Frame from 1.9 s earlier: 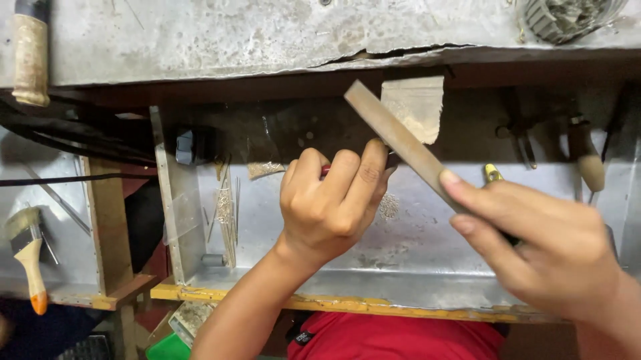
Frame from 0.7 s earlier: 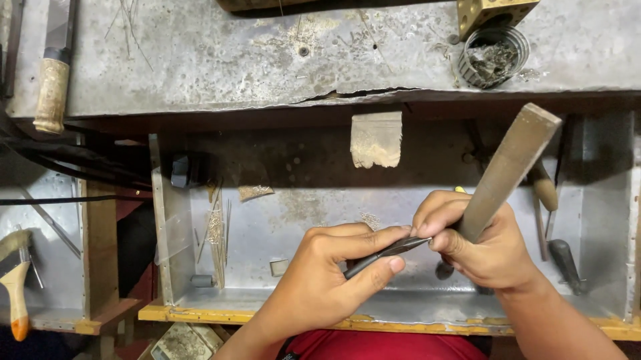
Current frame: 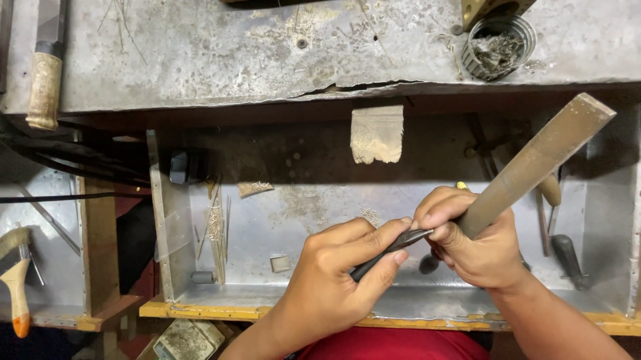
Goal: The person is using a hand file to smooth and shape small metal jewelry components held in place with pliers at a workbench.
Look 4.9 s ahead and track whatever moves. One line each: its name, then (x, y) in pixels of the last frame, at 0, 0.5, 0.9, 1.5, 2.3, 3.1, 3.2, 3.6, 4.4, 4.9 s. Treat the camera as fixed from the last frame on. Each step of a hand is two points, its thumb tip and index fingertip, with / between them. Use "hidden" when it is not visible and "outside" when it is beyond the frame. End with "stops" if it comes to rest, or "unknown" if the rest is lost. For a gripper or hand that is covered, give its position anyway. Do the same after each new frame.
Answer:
flat metal hand file: (516, 180) (443, 203) (420, 199) (421, 201) (419, 167) (440, 227) (422, 201) (522, 189) (522, 172) (439, 215)
red-handled pliers: (384, 254) (351, 181) (353, 177) (355, 177) (355, 176) (355, 176) (357, 176) (358, 179) (388, 244) (356, 182)
small metal jewelry component: (433, 230) (381, 164) hidden hidden hidden hidden hidden (387, 161) (433, 225) (385, 164)
left hand: (401, 254)/(407, 223) (362, 184)/(351, 164) (360, 180)/(348, 168) (363, 182)/(351, 166) (356, 177)/(347, 165) (353, 177)/(347, 166) (360, 179)/(350, 162) (360, 182)/(357, 166) (403, 246)/(414, 225) (361, 187)/(357, 161)
right hand: (436, 228)/(427, 225) (466, 263)/(463, 200) (443, 250)/(434, 210) (447, 254)/(443, 212) (440, 223)/(442, 187) (465, 278)/(461, 236) (441, 248)/(437, 215) (446, 198)/(440, 190) (435, 224)/(433, 219) (471, 265)/(447, 218)

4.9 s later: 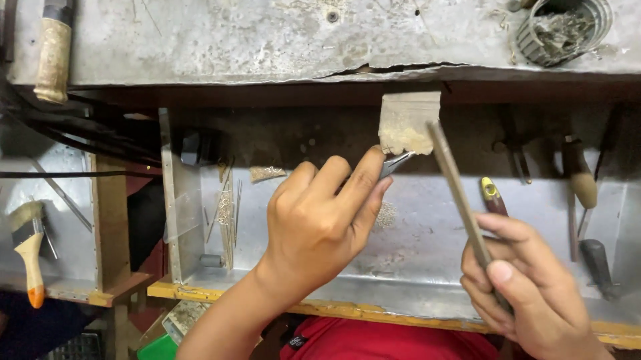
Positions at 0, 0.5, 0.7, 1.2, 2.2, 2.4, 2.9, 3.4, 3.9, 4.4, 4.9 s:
flat metal hand file: (466, 212) (431, 168) (473, 182) (430, 160) (448, 190) (448, 158) (435, 156) (445, 176) (440, 177) (455, 202) (454, 214)
left hand: (384, 178)/(381, 150) (390, 175)/(377, 153) (387, 170)/(377, 150) (382, 165)/(375, 153) (356, 161)/(370, 158) (348, 161)/(367, 159) (338, 165)/(367, 159) (335, 164)/(368, 155) (373, 155)/(372, 157) (383, 178)/(388, 158) (387, 174)/(383, 151)
right hand: (498, 269)/(474, 216) (454, 221)/(449, 178) (502, 248)/(490, 189) (460, 217)/(461, 176) (464, 239)/(466, 206) (475, 219)/(476, 184) (465, 215)/(455, 176) (463, 234)/(462, 204) (458, 236)/(459, 196) (473, 267)/(469, 209) (484, 272)/(471, 226)

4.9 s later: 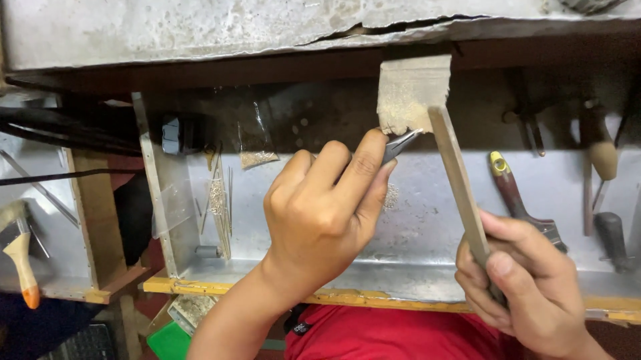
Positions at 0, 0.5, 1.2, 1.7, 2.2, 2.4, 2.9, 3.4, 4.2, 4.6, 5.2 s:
flat metal hand file: (464, 200) (451, 148) (474, 201) (470, 204) (491, 180) (467, 193) (474, 199) (593, 174) (634, 150) (582, 130) (467, 200)
red-handled pliers: (383, 154) (382, 154) (385, 152) (384, 155) (382, 152) (382, 153) (383, 152) (381, 197) (410, 244) (395, 222) (377, 152)
small metal jewelry component: (421, 130) (417, 132) (422, 130) (421, 133) (422, 132) (421, 133) (421, 132) (438, 164) (470, 216) (446, 193) (416, 131)
left hand: (387, 161)/(382, 133) (387, 160)/(379, 134) (385, 160)/(377, 133) (385, 162)/(377, 135) (372, 143)/(372, 140) (348, 145)/(369, 138) (337, 147)/(367, 139) (401, 202)/(402, 177) (434, 250)/(442, 215) (409, 224)/(416, 199) (377, 153)/(372, 131)
right hand: (498, 264)/(483, 214) (484, 223)/(481, 163) (507, 274)/(487, 215) (502, 274)/(478, 219) (520, 258)/(512, 190) (491, 263)/(485, 216) (507, 279)/(504, 214) (467, 169)/(466, 152) (468, 215)/(475, 209) (470, 196)/(478, 137) (500, 262)/(484, 217)

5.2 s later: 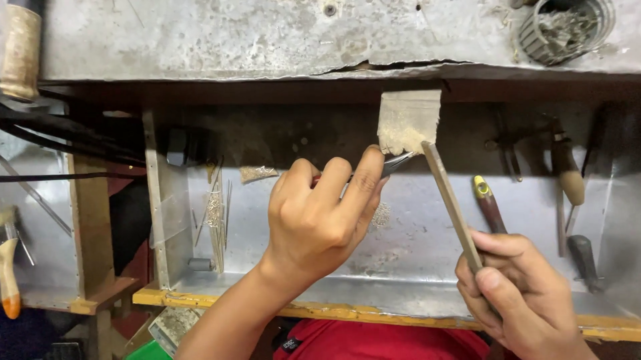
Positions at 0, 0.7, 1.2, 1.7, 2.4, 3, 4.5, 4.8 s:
flat metal hand file: (456, 218) (452, 209) (464, 217) (472, 197) (480, 208) (489, 200) (403, 195) (474, 170)
red-handled pliers: (379, 171) (375, 171) (376, 172) (380, 170) (320, 227) (287, 238) (240, 152) (340, 203)
small metal jewelry component: (414, 154) (412, 156) (410, 157) (413, 157) (352, 198) hidden hidden hidden
left hand: (379, 172)/(374, 152) (365, 168)/(370, 156) (343, 166)/(367, 158) (337, 167)/(367, 159) (328, 236)/(340, 209) (295, 239)/(299, 225) (249, 155)/(240, 128) (335, 209)/(343, 177)
right hand: (486, 275)/(471, 233) (468, 257)/(468, 224) (484, 281)/(486, 235) (494, 260)/(499, 219) (525, 257)/(506, 210) (507, 230)/(512, 195) (391, 215)/(392, 213) (412, 194)/(415, 192)

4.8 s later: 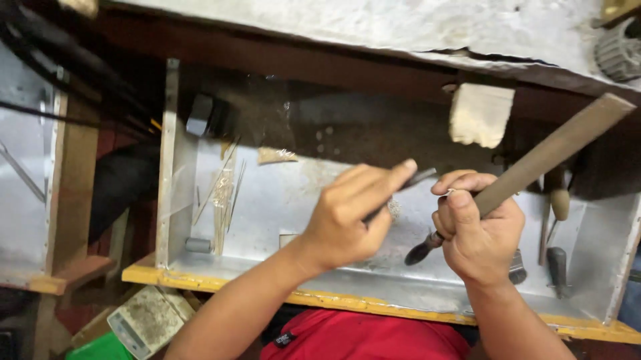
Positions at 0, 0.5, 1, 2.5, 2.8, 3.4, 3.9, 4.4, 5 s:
flat metal hand file: (521, 175) (512, 174) (505, 171) (501, 193) (502, 179) (494, 184) (495, 187) (496, 188) (526, 194)
red-handled pliers: (396, 192) (415, 201) (415, 198) (406, 210) (408, 202) (403, 207) (403, 208) (403, 207) (426, 181)
small metal jewelry component: (450, 191) (447, 189) (448, 186) (444, 195) (448, 191) (441, 189) (441, 193) (442, 193) (461, 168)
left hand: (382, 198)/(410, 166) (398, 198)/(434, 179) (398, 200)/(437, 180) (411, 212)/(442, 186) (399, 201)/(437, 182) (394, 209)/(429, 187) (395, 210)/(431, 187) (396, 209)/(430, 186) (430, 190)/(437, 156)
right hand: (458, 192)/(454, 192) (453, 190)/(446, 187) (450, 188)/(442, 183) (445, 194)/(442, 191) (445, 188)/(441, 185) (435, 194)/(442, 184) (439, 188)/(438, 190) (442, 189)/(438, 192) (512, 222)/(487, 202)

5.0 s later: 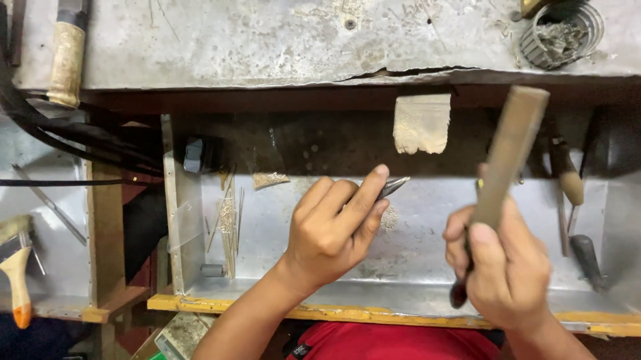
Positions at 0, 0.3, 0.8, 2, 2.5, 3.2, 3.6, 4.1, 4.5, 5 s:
flat metal hand file: (494, 192) (471, 215) (459, 216) (496, 202) (465, 205) (450, 177) (470, 219) (473, 212) (438, 167) (432, 166)
red-handled pliers: (377, 195) (392, 167) (401, 166) (405, 167) (407, 163) (413, 164) (413, 163) (414, 162) (402, 169) (403, 171)
small metal jewelry component: (408, 178) (424, 152) hidden (438, 151) hidden hidden (444, 150) (446, 150) hidden hidden
left hand: (383, 202)/(383, 170) (395, 174)/(392, 148) (395, 163)/(396, 147) (383, 160)/(398, 151) (393, 147)/(399, 149) (397, 147)/(398, 152) (397, 140)/(398, 159) (392, 145)/(399, 153) (412, 154)/(406, 148) (406, 155)/(401, 157)
right hand: (481, 222)/(459, 203) (482, 254)/(491, 217) (477, 252)/(480, 217) (507, 271)/(513, 191) (491, 259)/(484, 220) (472, 225)/(472, 192) (504, 268)/(493, 230) (508, 265)/(495, 227) (466, 214)/(462, 177) (457, 216)/(452, 183)

